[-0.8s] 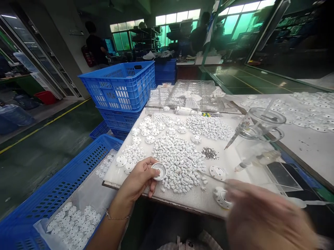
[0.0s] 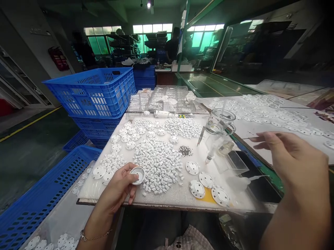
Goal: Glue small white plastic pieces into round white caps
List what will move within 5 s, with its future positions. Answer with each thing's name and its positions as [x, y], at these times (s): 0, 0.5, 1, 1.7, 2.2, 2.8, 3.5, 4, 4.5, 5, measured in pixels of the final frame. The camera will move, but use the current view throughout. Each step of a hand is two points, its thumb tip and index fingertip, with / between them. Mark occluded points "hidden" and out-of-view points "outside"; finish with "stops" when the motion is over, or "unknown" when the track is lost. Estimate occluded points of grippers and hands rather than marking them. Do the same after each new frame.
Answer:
round white cap: [137, 175] [137, 175] [139, 182] [155, 195] [154, 199] [169, 186] [168, 190] [167, 189] [169, 185] [170, 185]
thin metal applicator stick: [253, 138] [240, 142] hidden hidden hidden hidden hidden hidden hidden hidden
left hand: [141, 173]/[137, 170] [141, 173]/[137, 171] [144, 181]/[140, 173] [153, 198]/[156, 183] [154, 195]/[154, 181] [152, 173]/[154, 163] [164, 148]/[167, 148] [163, 148]/[166, 150] [164, 154]/[166, 154] [169, 184]/[170, 183]
right hand: [262, 134]/[255, 136] [246, 137]/[246, 137] unknown

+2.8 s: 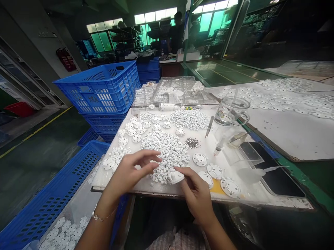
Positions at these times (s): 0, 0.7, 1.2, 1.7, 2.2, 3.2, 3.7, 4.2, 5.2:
round white cap: [175, 177] [175, 181] [173, 180] [175, 176] [177, 176] [177, 181] [158, 175] [149, 167] [146, 164]
translucent squeeze glue bottle: [252, 175] [252, 175] [252, 175] [252, 175] [252, 175] [252, 175] [252, 175] [270, 190] [175, 166]
left hand: [158, 164]/[160, 154] [170, 140]/[173, 141] [169, 141]/[172, 142] [169, 146]/[172, 146] [175, 175]/[177, 174] [171, 184]/[184, 178] [158, 179]/[158, 170] [154, 166]/[147, 161] [150, 162]/[144, 161]
right hand: [181, 176]/[175, 170] [179, 179]/[176, 175] [178, 178]/[176, 174] [181, 176]/[179, 172] [180, 176]/[179, 172] [183, 181]/[180, 179] [224, 191]/[248, 190] [246, 181]/[258, 184] [173, 162]/[177, 160]

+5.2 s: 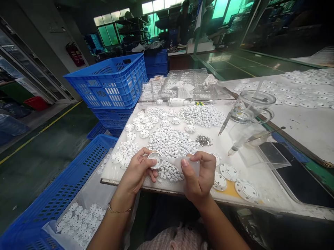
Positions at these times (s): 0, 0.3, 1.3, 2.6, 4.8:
round white cap: [155, 160] [155, 160] [153, 162] [154, 162] [186, 179]
translucent squeeze glue bottle: [187, 165] [187, 165] [282, 187] [280, 182] [280, 182]
left hand: [159, 159]/[152, 157] [159, 159]/[152, 157] [158, 160]/[148, 157] [158, 159]/[151, 157] [189, 184]/[184, 170]
right hand: [184, 160]/[189, 159] [184, 160]/[189, 158] [280, 182]/[324, 181] [222, 169]/[217, 162] unknown

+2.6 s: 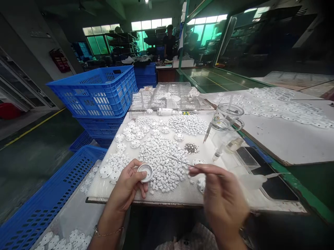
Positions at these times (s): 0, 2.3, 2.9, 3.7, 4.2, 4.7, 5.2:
round white cap: [145, 173] [177, 187] [237, 194] [246, 210] [215, 196] [188, 206] [178, 211]
left hand: [150, 170]/[142, 168] [179, 192]/[174, 179] [214, 160]/[208, 148] [196, 133]/[193, 130] [221, 185]/[218, 182] [190, 198]/[189, 201] [174, 218]/[186, 207]

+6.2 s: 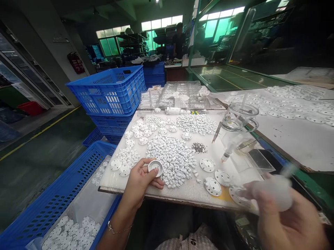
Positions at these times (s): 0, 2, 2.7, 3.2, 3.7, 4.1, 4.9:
translucent squeeze glue bottle: [272, 193] hidden [260, 193] [257, 186] stops
thin metal applicator stick: hidden hidden hidden [253, 140] [211, 154] [171, 168] [239, 148]

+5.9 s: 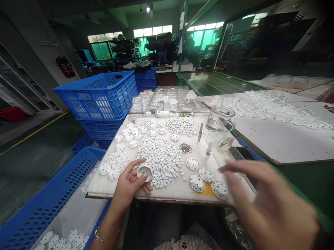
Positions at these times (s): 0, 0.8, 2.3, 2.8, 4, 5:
round white cap: [145, 173] [137, 198] [129, 172] stops
round white cap: [113, 174] [113, 174] [119, 184] [163, 186] [160, 186] [159, 187]
left hand: [151, 172]/[145, 160] [140, 206]/[140, 190] [114, 181]/[119, 174] [138, 184]/[141, 178] [153, 188]/[158, 186] [156, 184]/[158, 185]
right hand: [221, 174]/[225, 161] [163, 204]/[158, 194] unknown

